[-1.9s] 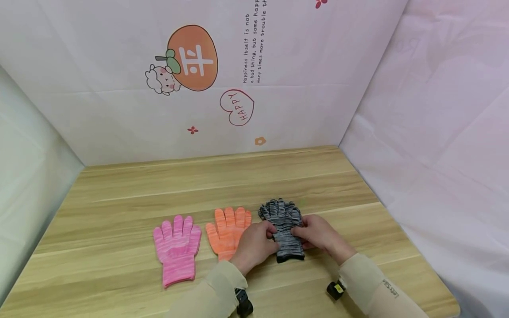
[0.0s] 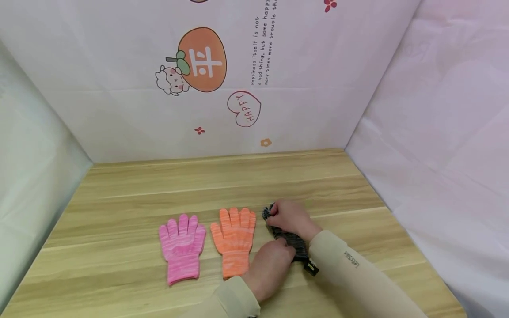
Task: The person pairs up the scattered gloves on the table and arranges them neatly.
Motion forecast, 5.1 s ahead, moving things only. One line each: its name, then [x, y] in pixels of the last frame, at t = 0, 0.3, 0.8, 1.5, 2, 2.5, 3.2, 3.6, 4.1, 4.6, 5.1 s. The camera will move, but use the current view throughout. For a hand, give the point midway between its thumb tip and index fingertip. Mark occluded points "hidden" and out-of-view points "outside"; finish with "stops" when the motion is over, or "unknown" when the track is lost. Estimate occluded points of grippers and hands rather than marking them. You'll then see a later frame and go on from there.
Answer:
right hand: [277, 220] [277, 221] [278, 221] [278, 204] [277, 206] [288, 193] [286, 200] [285, 202] [297, 200] stops

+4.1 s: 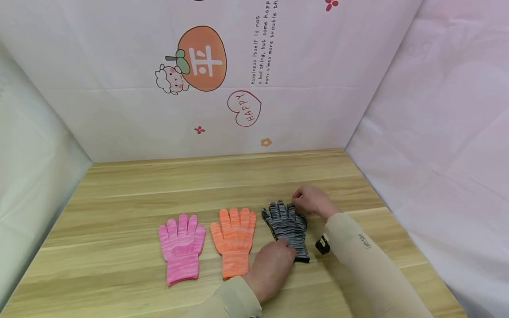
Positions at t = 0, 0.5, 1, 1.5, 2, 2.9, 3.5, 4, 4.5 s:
left hand: [293, 260] [293, 261] [294, 261] [293, 261] [293, 260] [293, 261] [296, 263] [268, 251] [246, 269]
right hand: [297, 200] [296, 205] [298, 203] [303, 216] [309, 216] [295, 235] [293, 240] stops

